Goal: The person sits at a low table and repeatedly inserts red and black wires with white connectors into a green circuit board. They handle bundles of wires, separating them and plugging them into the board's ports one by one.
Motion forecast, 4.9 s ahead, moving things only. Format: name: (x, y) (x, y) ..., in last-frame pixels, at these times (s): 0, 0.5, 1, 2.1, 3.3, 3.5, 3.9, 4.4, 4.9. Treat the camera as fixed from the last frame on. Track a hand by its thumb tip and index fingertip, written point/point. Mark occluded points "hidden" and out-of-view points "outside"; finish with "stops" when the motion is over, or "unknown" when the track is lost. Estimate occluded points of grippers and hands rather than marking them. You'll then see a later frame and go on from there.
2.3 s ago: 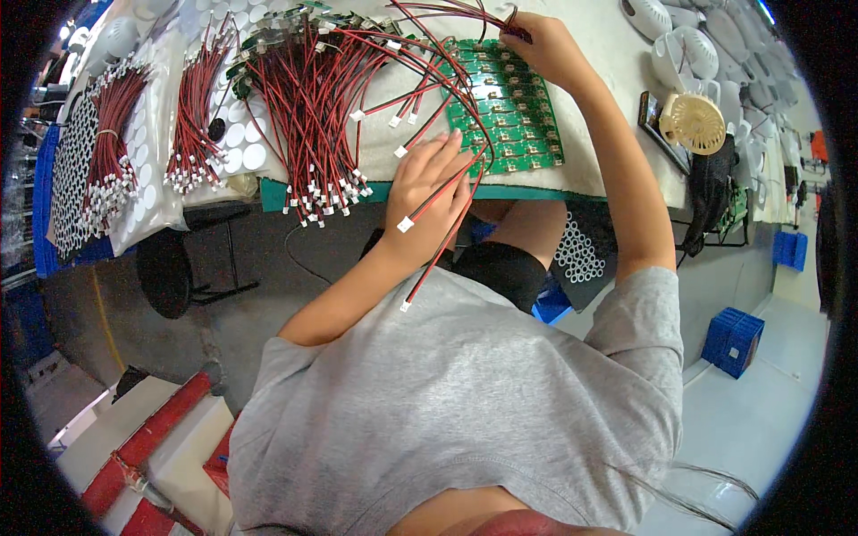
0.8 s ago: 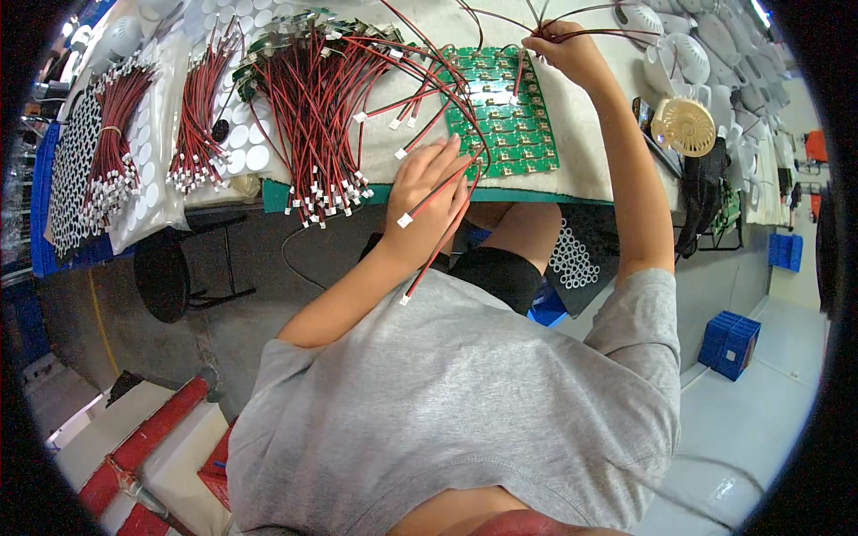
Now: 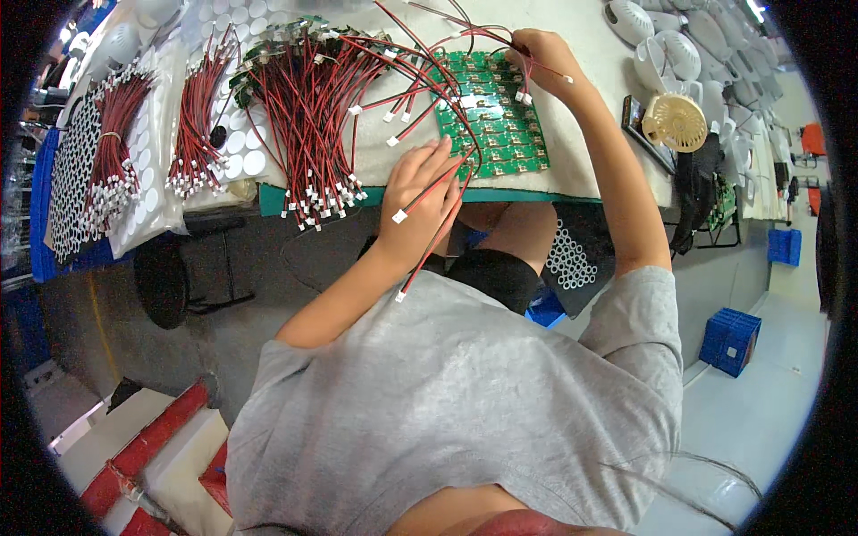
small bunch of red and black wires: (509, 44) (545, 69) (484, 27) (477, 38) (502, 34) (493, 34) (489, 42) (471, 52) (525, 50)
right hand: (510, 53)/(519, 51) (522, 75)/(517, 75) (480, 51)/(482, 46) (471, 55)/(482, 52) (498, 49)/(490, 54) (489, 56)/(487, 59) (483, 70)/(488, 68) (475, 73)/(484, 66) (507, 71)/(504, 69)

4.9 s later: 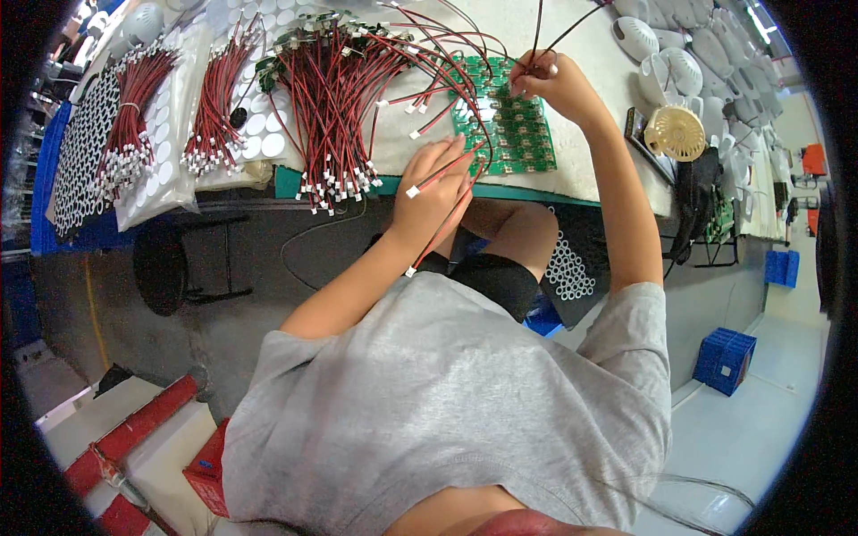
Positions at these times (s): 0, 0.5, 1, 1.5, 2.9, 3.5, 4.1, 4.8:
small bunch of red and black wires: (536, 59) (525, 43) (527, 44) (516, 53) (497, 62) (527, 49) (557, 48) (540, 64)
right hand: (518, 78)/(516, 76) (517, 62)/(519, 59) (514, 67)/(520, 67) (515, 69)/(514, 64) (509, 79)/(513, 76) (517, 62)/(519, 61) (562, 54)/(549, 65) (521, 97)/(521, 98)

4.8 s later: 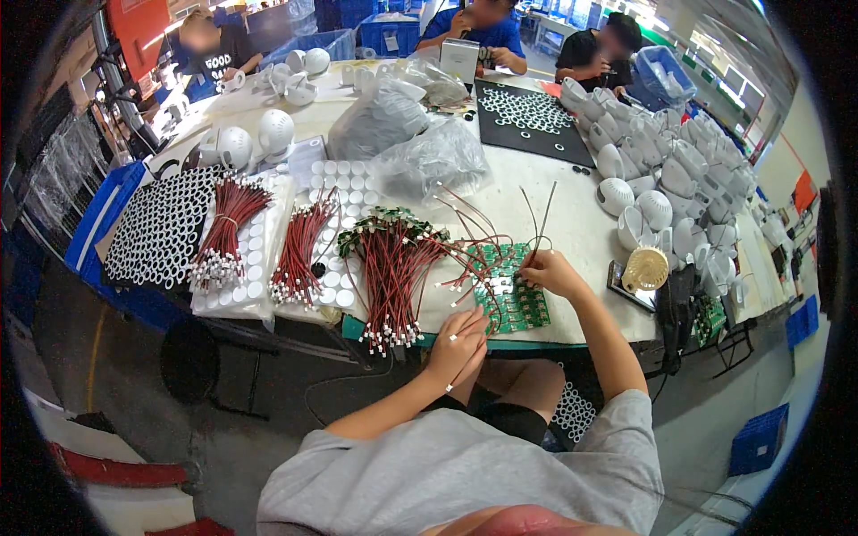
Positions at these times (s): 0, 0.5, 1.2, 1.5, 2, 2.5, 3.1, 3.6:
small bunch of red and black wires: (538, 243) (554, 230) (529, 244) (537, 240) (529, 236) (517, 242) (533, 236) (540, 226)
right hand: (524, 272)/(525, 272) (540, 253)/(542, 254) (519, 267)/(521, 263) (522, 259)/(525, 256) (523, 257)/(525, 255) (519, 257)/(522, 254) (526, 257)/(527, 255) (530, 249)/(528, 247)

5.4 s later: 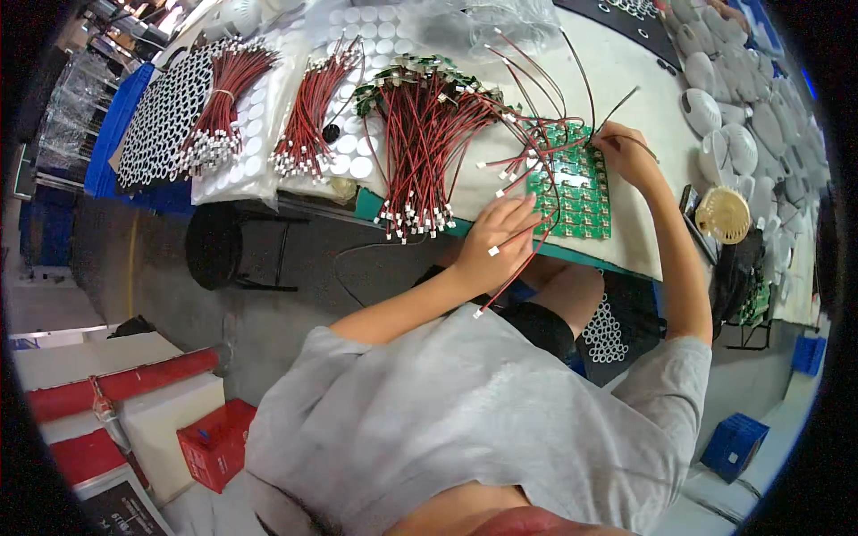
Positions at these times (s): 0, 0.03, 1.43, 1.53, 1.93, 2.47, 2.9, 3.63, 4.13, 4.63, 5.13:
bunch of red and black wires: hidden hidden (288, 64) (285, 58) (252, 50) (242, 41) (617, 312) (582, 305) (485, 220) (513, 187) (510, 180)
bunch of red and black wires: hidden hidden hidden hidden hidden hidden hidden hidden (672, 266) (649, 192) (649, 153)
left hand: (527, 240)/(536, 217) (527, 242)/(536, 218) (302, 79)/(283, 70) (297, 68)/(285, 72) (261, 35)/(266, 45) outside/(228, 37) (612, 319)/(594, 322) (571, 308)/(562, 331) (504, 234)/(513, 251) (507, 218)/(502, 235) (504, 212)/(499, 234)
right hand: (597, 143)/(601, 144) (596, 142)/(599, 143) (631, 182)/(631, 181) (631, 182)/(630, 180) (631, 181)/(630, 178) (680, 245)/(666, 236) (594, 284)/(570, 283) (591, 295)/(560, 278) (658, 248)/(643, 263) (625, 205)/(622, 204) (628, 163)/(627, 163)

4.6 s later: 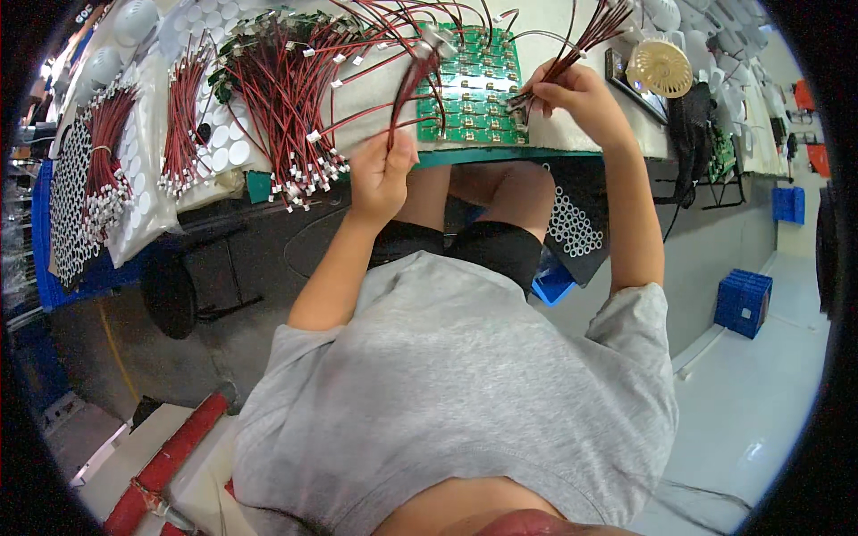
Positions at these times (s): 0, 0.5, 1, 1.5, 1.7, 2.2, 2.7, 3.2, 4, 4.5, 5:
bunch of red and black wires: (563, 62) (551, 25) (544, 21) (528, 29) (511, 29) (512, 38) (511, 43) (502, 43) (537, 37) (479, 36) (482, 41)
right hand: (540, 83)/(536, 84) (529, 41)/(530, 43) (525, 38)/(523, 38) (516, 51)/(518, 46) (514, 47)/(518, 40) (519, 49)/(519, 41) (519, 52)/(520, 46) (514, 56)/(508, 43) (517, 59)/(511, 58) (470, 48)/(467, 40) (470, 47)/(474, 39)

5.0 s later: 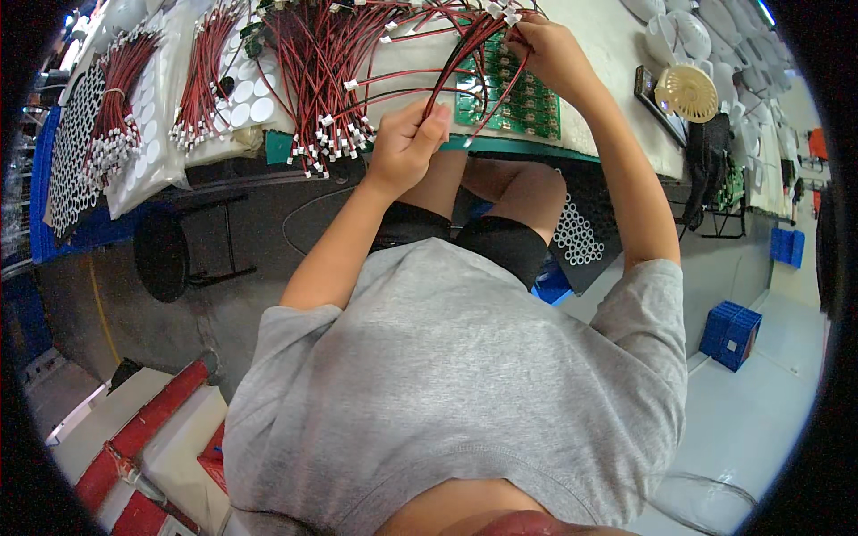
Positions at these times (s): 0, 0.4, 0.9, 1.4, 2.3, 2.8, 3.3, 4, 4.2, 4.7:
bunch of red and black wires: (523, 38) (509, 37) (538, 37) (527, 48) (522, 60) (533, 62) (529, 62) (524, 69) (546, 77) (532, 82)
right hand: (510, 41)/(515, 34) (507, 45)/(511, 38) (518, 53)/(515, 46) (512, 53)/(516, 48) (524, 64)/(523, 54) (516, 68)/(518, 62) (514, 66)/(519, 60) (515, 74)/(517, 65) (529, 82)/(526, 77) (520, 82)/(517, 74)

